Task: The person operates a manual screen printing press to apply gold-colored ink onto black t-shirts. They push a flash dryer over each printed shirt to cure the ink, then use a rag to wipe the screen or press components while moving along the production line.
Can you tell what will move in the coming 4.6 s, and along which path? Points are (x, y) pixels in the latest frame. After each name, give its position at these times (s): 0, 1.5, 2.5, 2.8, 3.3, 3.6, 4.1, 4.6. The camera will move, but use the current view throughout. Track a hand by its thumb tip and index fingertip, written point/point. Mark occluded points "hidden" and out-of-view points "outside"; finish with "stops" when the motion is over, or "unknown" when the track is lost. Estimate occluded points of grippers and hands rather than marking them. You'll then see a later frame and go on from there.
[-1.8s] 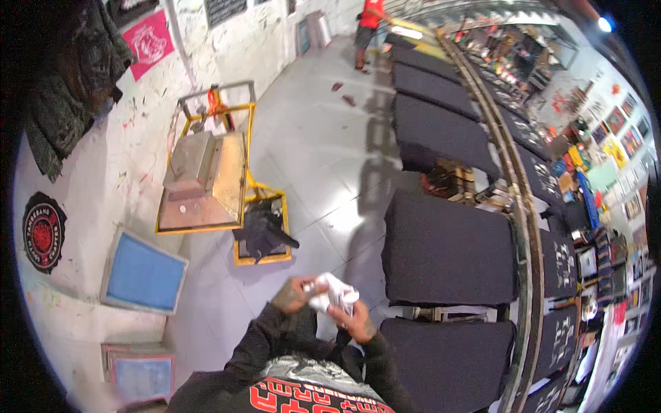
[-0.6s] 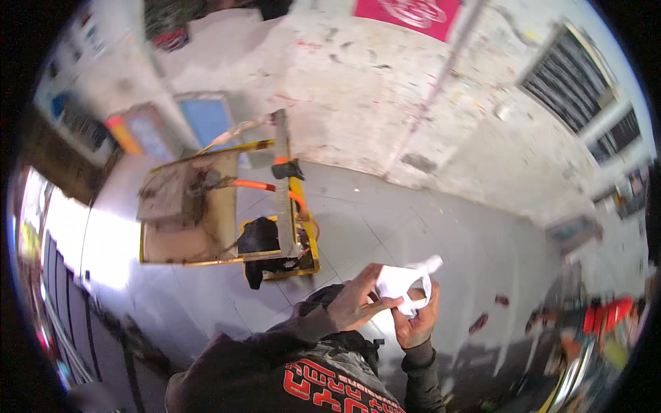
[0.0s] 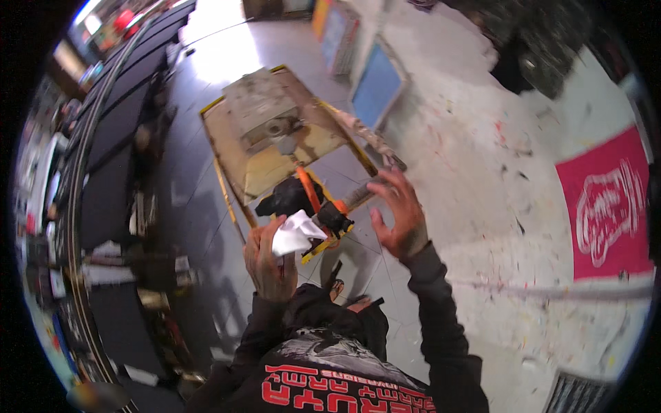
white rag: (295, 233) (281, 213) (282, 200) (284, 206) (284, 205) (288, 209) (289, 201) (276, 168)
flash dryer on yellow wheeled frame: (281, 150) (279, 148) (293, 120) (298, 110) (301, 112) (312, 113) (310, 106) (289, 104)
left hand: (294, 244)/(282, 220) (282, 221)/(263, 210) (281, 207)/(264, 194) (281, 213)/(267, 203) (280, 212)/(263, 199) (284, 214)/(271, 201) (286, 207)/(272, 193) (270, 175)/(259, 163)
right hand: (380, 213)/(374, 191) (360, 187)/(358, 176) (361, 177)/(365, 164) (366, 180)/(369, 162) (367, 192)/(370, 181) (372, 196)/(376, 183) (374, 183)/(378, 172) (355, 158)/(357, 150)

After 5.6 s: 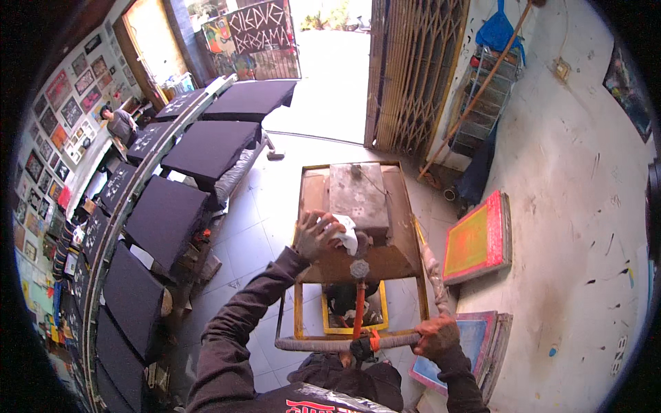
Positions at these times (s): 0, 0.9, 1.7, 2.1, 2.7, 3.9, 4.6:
white rag: (346, 233) (284, 309) (318, 282) (321, 229) (316, 173) (319, 124) (320, 118)
flash dryer on yellow wheeled frame: (360, 253) (342, 249) (349, 206) (348, 176) (342, 142) (334, 100) (330, 92)
left hand: (339, 238)/(341, 228) (276, 312)/(274, 299) (318, 284)/(304, 275) (323, 231)/(310, 222) (321, 174)/(309, 171) (326, 122)/(311, 123) (325, 115)/(309, 120)
right hand: (417, 346)/(421, 338) (397, 357)/(405, 343) (416, 285)/(421, 281) (405, 230)/(413, 226) (399, 181)/(399, 176) (391, 138)/(384, 126) (378, 118)/(380, 113)

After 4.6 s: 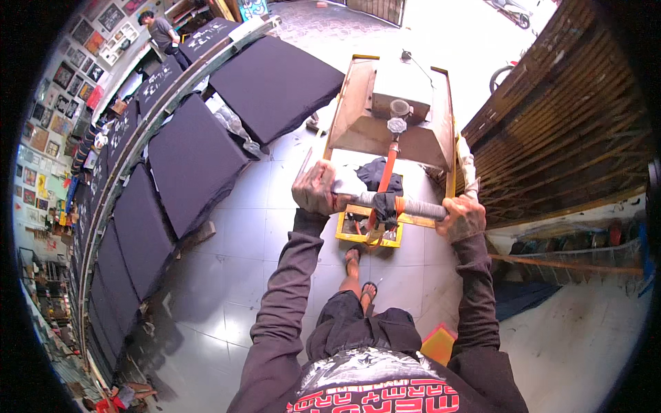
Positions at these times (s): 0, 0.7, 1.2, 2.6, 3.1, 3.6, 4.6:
white rag: (348, 182) (344, 143) (356, 138) (357, 97) (359, 96) (357, 91) (372, 60)
flash dryer on yellow wheeled frame: (396, 126) (382, 102) (390, 102) (389, 74) (393, 68) (388, 63) (386, 42)
left hand: (355, 188)/(332, 170) (353, 155)/(334, 140) (360, 140)/(352, 132) (354, 96)/(350, 94) (358, 99)/(349, 100) (358, 90)/(345, 95) (374, 61)/(368, 66)
right hand: (443, 213)/(451, 210) (435, 189)/(444, 185) (436, 185)/(443, 180) (420, 130)/(424, 126) (427, 134)/(428, 131) (426, 124)/(430, 121) (431, 76)/(431, 75)

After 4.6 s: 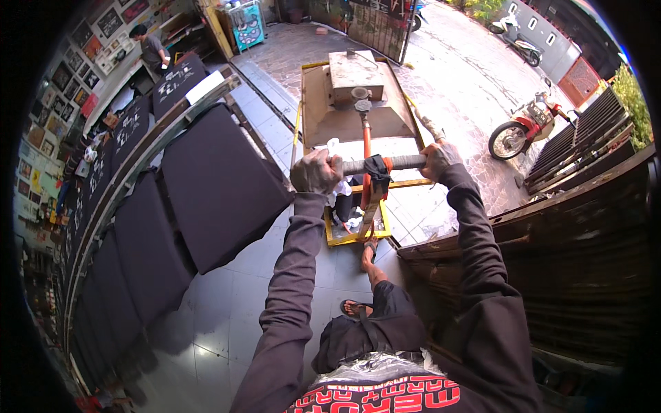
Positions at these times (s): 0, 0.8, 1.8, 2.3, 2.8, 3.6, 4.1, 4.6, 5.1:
white rag: (333, 153) (347, 145) (356, 157) (351, 157) (343, 144) (319, 94) (319, 66) (316, 66) (300, 60)
flash dryer on yellow wheeled frame: (360, 114) (361, 93) (367, 103) (360, 103) (348, 92) (319, 63) (309, 50) (295, 57) (287, 46)
left hand: (334, 156)/(327, 162) (346, 147)/(334, 153) (356, 159)/(343, 167) (353, 160)/(341, 168) (340, 144)/(330, 151) (323, 94)/(312, 106) (324, 70)/(310, 74) (319, 64)/(309, 71) (305, 58)/(295, 66)
right hand: (424, 166)/(425, 162) (437, 157)/(437, 150) (439, 161)/(441, 155) (431, 156)/(433, 149) (415, 136)/(417, 132) (389, 95)/(387, 88) (381, 72)/(382, 64) (367, 59)/(370, 53) (347, 53)/(347, 49)

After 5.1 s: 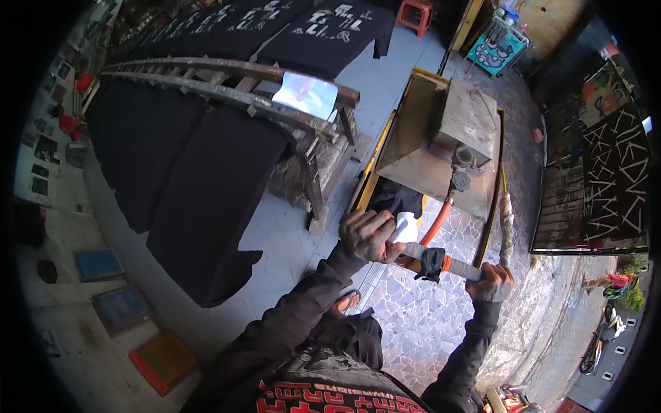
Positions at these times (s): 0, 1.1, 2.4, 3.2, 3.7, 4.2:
white rag: (404, 228) (425, 166) (440, 136) (442, 141) (434, 115) (432, 89)
flash dryer on yellow wheeled frame: (446, 167) (456, 126) (458, 104) (463, 105) (462, 86) (456, 65)
left hand: (405, 241)/(391, 222) (430, 176)/(409, 165) (443, 149)/(431, 140) (448, 149)/(429, 143) (435, 119)/(422, 114) (433, 93)/(421, 89)
right hand: (476, 274)/(482, 274) (487, 221)/(492, 215) (490, 193)/(500, 184) (493, 195)/(498, 187) (487, 158)/(490, 156) (487, 128)/(489, 129)

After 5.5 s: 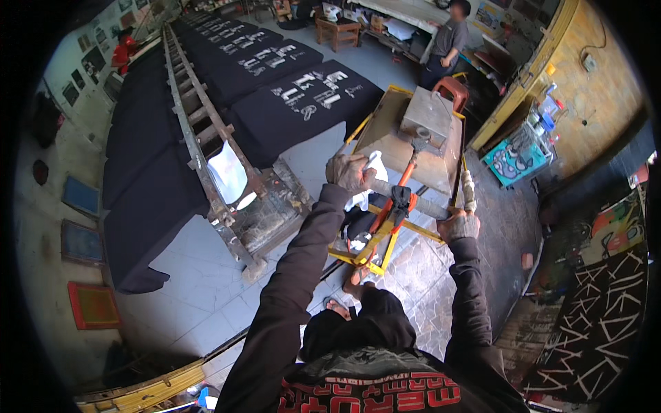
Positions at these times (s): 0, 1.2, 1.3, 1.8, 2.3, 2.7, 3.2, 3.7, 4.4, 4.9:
white rag: (375, 169) (416, 141) (416, 137) (432, 144) (429, 126) (421, 110) (411, 90) (398, 74) (377, 47) (361, 38)
flash dryer on yellow wheeled frame: (413, 148) (427, 124) (426, 118) (439, 112) (441, 102) (433, 89) (423, 72) (407, 57) (380, 35) (363, 27)
left hand: (371, 169)/(366, 168) (412, 146)/(406, 144) (414, 143)/(408, 140) (432, 149)/(421, 142) (426, 125)/(418, 122) (419, 106)/(411, 104) (409, 86)/(401, 83) (398, 71)/(390, 73) (376, 46)/(371, 46) (360, 37)/(356, 39)
right hand: (442, 216)/(446, 213) (470, 178)/(475, 168) (472, 175)/(477, 165) (478, 164)/(476, 154) (472, 139)/(470, 130) (464, 118)/(461, 111) (452, 95)/(450, 92) (435, 79)/(432, 74) (406, 53)/(404, 50) (388, 42)/(386, 40)

